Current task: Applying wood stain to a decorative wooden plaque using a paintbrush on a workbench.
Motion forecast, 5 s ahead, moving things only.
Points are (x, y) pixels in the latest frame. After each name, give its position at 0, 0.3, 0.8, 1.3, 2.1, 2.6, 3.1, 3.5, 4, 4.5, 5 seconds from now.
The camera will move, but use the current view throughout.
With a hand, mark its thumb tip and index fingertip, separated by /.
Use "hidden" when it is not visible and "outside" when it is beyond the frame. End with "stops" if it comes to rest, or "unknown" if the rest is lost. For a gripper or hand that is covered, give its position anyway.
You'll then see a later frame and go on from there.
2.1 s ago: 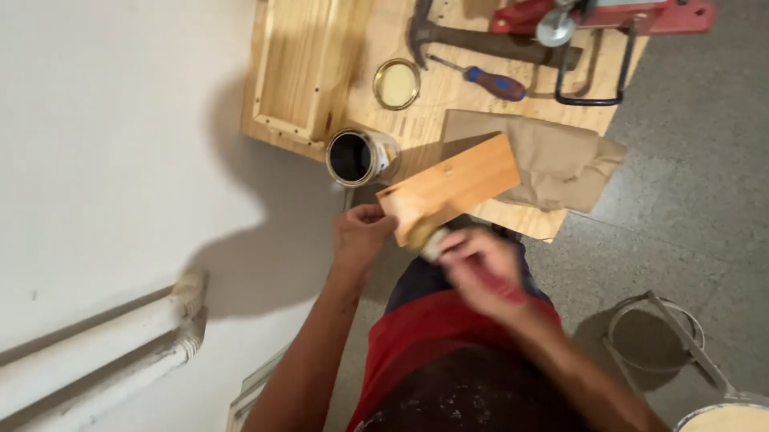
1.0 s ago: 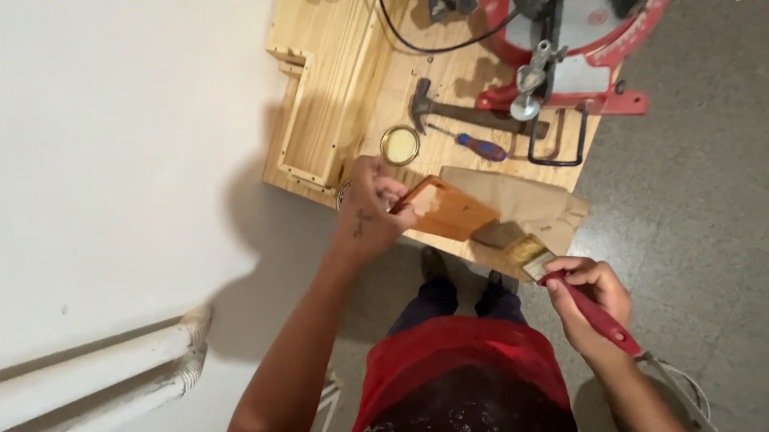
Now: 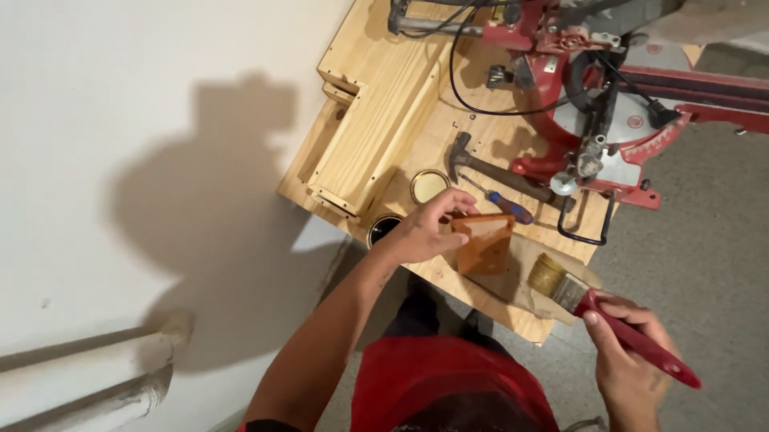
wooden key-holder plaque: (484, 241) (472, 242) (492, 245) (494, 248) (495, 251) (475, 248) (492, 252) (487, 249) (495, 259) (490, 248) (501, 266)
red-handled paintbrush: (607, 316) (596, 309) (568, 345) (407, 277) (402, 247) (396, 243) (395, 256) (399, 263) (407, 247) (446, 320) (502, 318)
left hand: (467, 239)/(476, 206) (451, 216)/(469, 209) (472, 224)/(466, 239) (483, 240)/(467, 243) (495, 241)/(485, 250) (492, 237)/(481, 244) (485, 245)/(480, 252) (477, 240)/(470, 246) (482, 249)/(478, 256) (470, 237)/(469, 242) (484, 251)/(477, 253)
right hand: (590, 311)/(602, 314) (576, 305)/(590, 307) (560, 349)/(566, 338) (395, 289)/(398, 272) (397, 242)/(403, 238) (392, 237)/(399, 236) (392, 265)/(395, 256) (391, 274)/(401, 274) (401, 262)/(411, 253) (445, 339)/(452, 345) (504, 334)/(510, 336)

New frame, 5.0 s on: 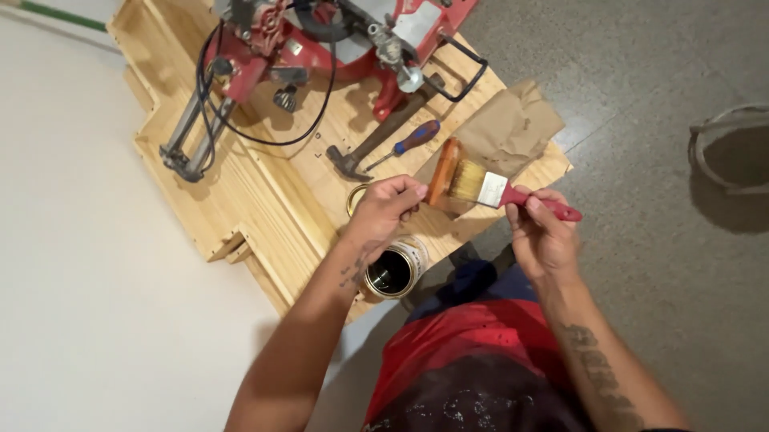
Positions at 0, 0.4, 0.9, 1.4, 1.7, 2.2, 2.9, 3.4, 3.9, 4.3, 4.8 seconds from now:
wooden key-holder plaque: (449, 178) (467, 178) (468, 182) (469, 182) (477, 183) (472, 180) (467, 183) (460, 185) (460, 185) (455, 186) (451, 193)
red-handled paintbrush: (514, 196) (519, 189) (525, 178) (529, 174) (526, 171) (521, 197) (504, 208) (506, 216) (496, 213) (483, 210) (504, 224)
left hand: (426, 188)/(426, 196) (446, 191)/(447, 199) (441, 192)/(438, 165) (443, 195)/(440, 170) (454, 197)/(450, 170) (445, 196)/(430, 171) (437, 199)/(422, 177) (427, 201)/(413, 180) (425, 202)/(413, 182) (418, 206)/(406, 186) (412, 212)/(403, 192)
right hand: (532, 201)/(538, 196) (534, 192)/(540, 188) (540, 180)/(544, 175) (547, 175)/(550, 169) (543, 170)/(545, 164) (535, 198)/(540, 193) (521, 208)/(526, 202) (519, 216)/(523, 211) (509, 213)/(513, 210) (497, 209)/(501, 206) (516, 223)/(521, 224)

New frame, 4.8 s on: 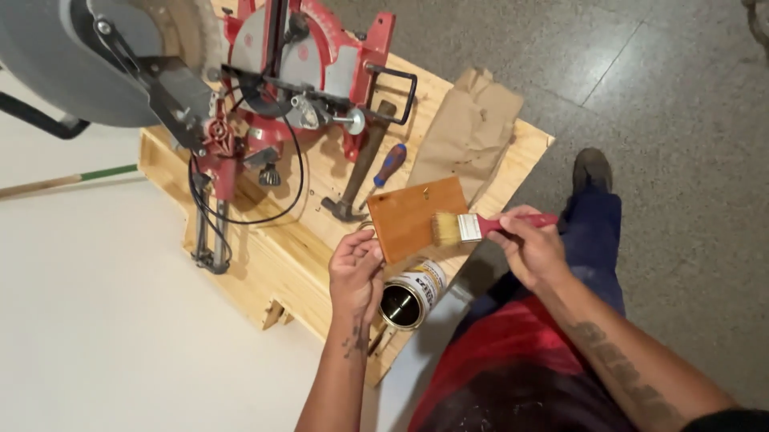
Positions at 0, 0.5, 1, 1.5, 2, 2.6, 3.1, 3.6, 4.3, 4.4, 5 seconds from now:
wooden key-holder plaque: (418, 217) (419, 219) (417, 223) (429, 226) (430, 230) (400, 240) (419, 224) (425, 219) (432, 212) (434, 212) (427, 213)
red-handled paintbrush: (491, 226) (450, 239) (460, 203) (463, 193) (563, 167) (585, 98) (436, 150) (448, 195) (441, 187) (416, 166) (455, 232)
left hand: (384, 250)/(371, 233) (383, 250)/(371, 234) (389, 251)/(377, 232) (411, 254)/(394, 231) (432, 254)/(426, 253) (385, 257)/(382, 257) (427, 286)/(436, 292) (449, 294)/(452, 297) (469, 275)/(473, 281) (468, 273)/(472, 281) (462, 277)/(470, 286)
right hand: (503, 221)/(509, 220) (462, 232)/(471, 226) (471, 198)/(478, 197) (480, 184)/(488, 187) (588, 168)/(606, 172) (634, 100)/(653, 90) (426, 147)/(433, 138) (444, 198)/(447, 191) (436, 199)/(440, 195) (415, 178)/(417, 174) (453, 246)/(445, 245)

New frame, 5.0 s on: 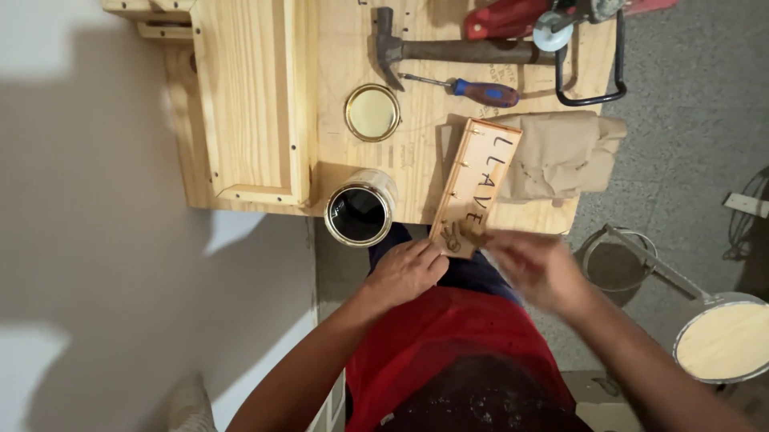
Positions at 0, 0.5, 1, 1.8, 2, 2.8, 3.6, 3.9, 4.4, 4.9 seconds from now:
wooden key-holder plaque: (476, 187) (477, 188) (480, 189) (486, 193) (484, 191) (481, 181) (564, 204) (558, 208) (566, 218) (568, 229)
red-handled paintbrush: (509, 252) (536, 212) (547, 188) (552, 209) (564, 171) (580, 214) (661, 299) (666, 335) (708, 319) outside
left hand: (442, 259)/(435, 267) (442, 259)/(434, 267) (447, 259)/(437, 267) (453, 257)/(447, 267) (453, 255)/(445, 266) (467, 249)/(467, 259) (512, 203)/(491, 215) (513, 208)/(501, 207) (531, 214)/(534, 203) (535, 228)/(539, 221)
right hand: (494, 257)/(482, 243) (523, 208)/(527, 208) (531, 178)/(547, 186) (553, 200)/(551, 209) (566, 163)/(563, 181) (581, 206)/(583, 210) (661, 304)/(666, 297) (641, 330)/(664, 330) (678, 313)/(677, 293) (757, 249)/outside

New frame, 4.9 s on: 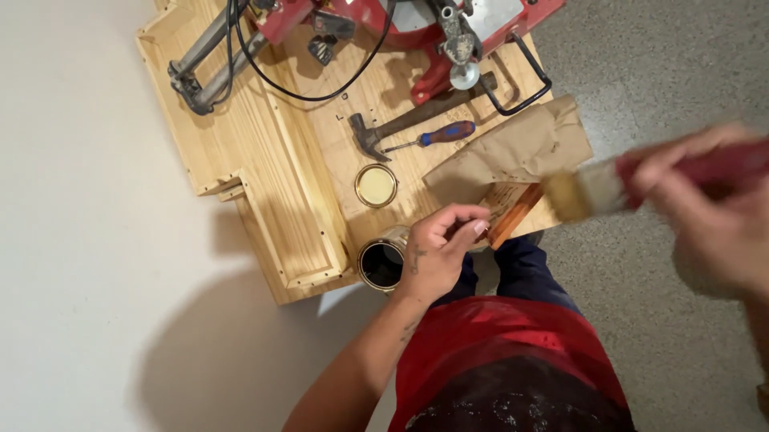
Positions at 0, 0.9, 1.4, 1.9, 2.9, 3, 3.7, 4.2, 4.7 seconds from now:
wooden key-holder plaque: (511, 212) (500, 177) (489, 180) (486, 182) (477, 193) (479, 194) (480, 199) (489, 204) (525, 215)
red-handled paintbrush: (655, 176) (537, 213) (543, 223) (547, 230) (548, 233) (543, 224) (534, 234) (526, 238) (557, 260)
left hand: (481, 222)/(488, 215) (451, 185)/(462, 168) (432, 181)/(443, 163) (428, 184)/(441, 168) (425, 197)/(431, 175) (426, 201)/(431, 177) (437, 212)/(440, 184) (448, 219)/(449, 189) (499, 234)/(504, 202)
right hand: (630, 167)/(641, 164) (538, 212)/(543, 211) (539, 219)/(548, 220) (535, 222)/(545, 227) (534, 222)/(541, 225) (533, 212)/(537, 216) (519, 217)/(534, 237) (520, 224)/(525, 241) (547, 245)/(560, 258)

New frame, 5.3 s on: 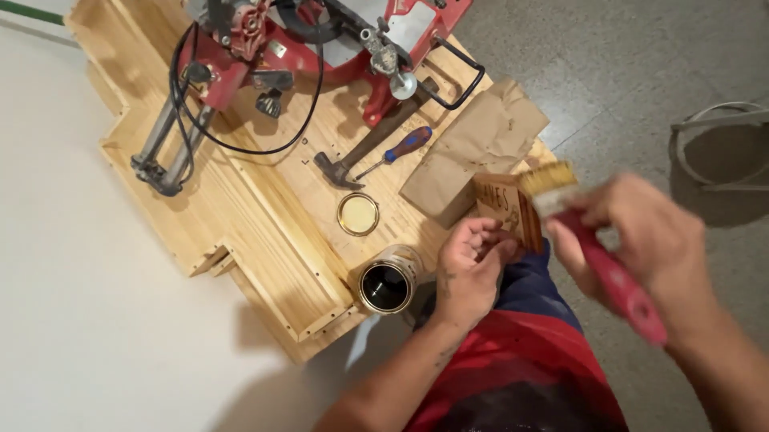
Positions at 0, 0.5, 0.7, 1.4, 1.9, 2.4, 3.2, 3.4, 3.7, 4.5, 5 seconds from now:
wooden key-holder plaque: (508, 211) (500, 209) (481, 188) (476, 160) (467, 159) (442, 186) (409, 190) (385, 208) (384, 214) (461, 230) (505, 210)
red-handled paintbrush: (589, 246) (628, 304) (571, 306) (577, 229) (551, 251) (584, 227) (619, 224) (603, 211) (595, 199) (645, 118) (651, 51)
left hand: (511, 241)/(500, 227) (510, 238)/(498, 228) (475, 216)/(461, 211) (452, 159)/(454, 156) (427, 158)/(428, 157) (381, 191)/(387, 187) (328, 202)/(327, 198) (293, 223)/(286, 225) (280, 242)/(273, 236) (344, 243)/(339, 243) (407, 227)/(415, 223)
right hand: (558, 224)/(590, 233) (589, 268)/(623, 278) (544, 281)/(563, 280) (550, 220)/(557, 210) (532, 242)/(537, 238) (569, 216)/(573, 214) (604, 214)/(603, 217) (586, 202)/(584, 205) (582, 188)/(572, 189) (624, 145)/(613, 131) (628, 83)/(620, 67)

